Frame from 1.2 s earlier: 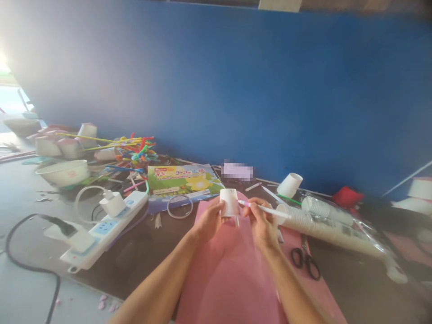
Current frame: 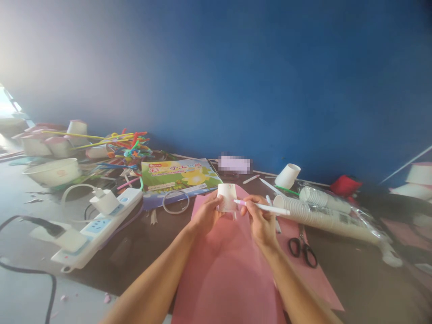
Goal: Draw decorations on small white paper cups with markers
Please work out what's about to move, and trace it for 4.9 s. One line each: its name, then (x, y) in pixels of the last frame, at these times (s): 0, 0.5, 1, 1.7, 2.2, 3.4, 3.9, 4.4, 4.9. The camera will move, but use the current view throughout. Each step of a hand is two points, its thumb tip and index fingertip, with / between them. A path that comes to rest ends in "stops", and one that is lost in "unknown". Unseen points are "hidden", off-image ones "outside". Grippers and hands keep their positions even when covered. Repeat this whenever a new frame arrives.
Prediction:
white marker with pink tip: (263, 207) (263, 207) (264, 207) (264, 207) (263, 207) (250, 212) (255, 209) (268, 211) (262, 216)
right hand: (248, 201)/(245, 203) (249, 202)/(246, 205) (250, 200)/(246, 204) (248, 201)/(246, 203) (248, 201)/(245, 204) (236, 204)/(242, 190) (239, 202)/(247, 189) (260, 201)/(259, 188) (250, 204)/(240, 205)

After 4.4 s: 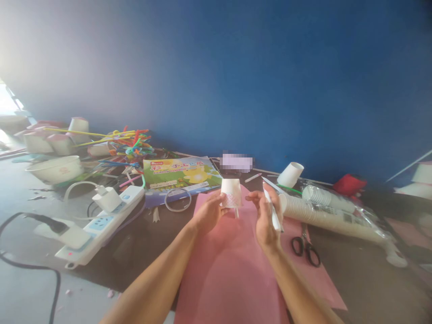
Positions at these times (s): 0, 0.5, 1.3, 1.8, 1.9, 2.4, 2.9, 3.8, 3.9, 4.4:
white marker with pink tip: (272, 210) (265, 215) (264, 214) (266, 214) stops
right hand: (263, 199)/(263, 186) (254, 203)/(243, 203) (252, 203)/(242, 203) (255, 201)/(245, 204) stops

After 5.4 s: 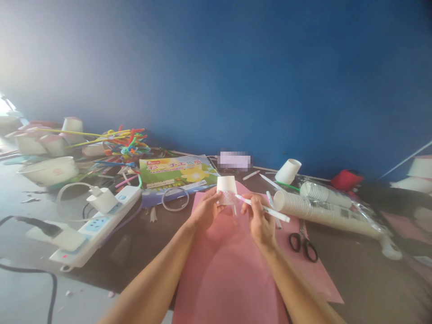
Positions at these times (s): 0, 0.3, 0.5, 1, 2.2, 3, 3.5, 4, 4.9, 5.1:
white marker with pink tip: (263, 208) (262, 208) (261, 208) (264, 208) (250, 208) (258, 206) (254, 215) (253, 215) (261, 213) (262, 211)
right hand: (254, 197)/(244, 199) (251, 197)/(242, 199) (251, 198)/(241, 200) (255, 197)/(246, 199) (237, 200)/(244, 186) (247, 197)/(253, 185) (245, 206)/(235, 201) (243, 205)/(234, 201) (254, 201)/(242, 202) (254, 200)/(243, 201)

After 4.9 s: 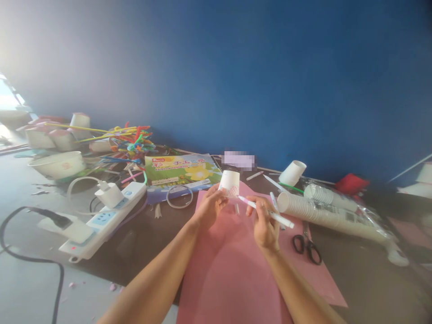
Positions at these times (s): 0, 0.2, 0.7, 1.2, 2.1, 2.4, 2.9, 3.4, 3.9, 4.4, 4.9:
right hand: (259, 201)/(247, 201) (260, 200)/(248, 200) (254, 201)/(246, 202) (265, 195)/(262, 186) (263, 198)/(248, 199) (261, 198)/(247, 200) (264, 198)/(251, 198) stops

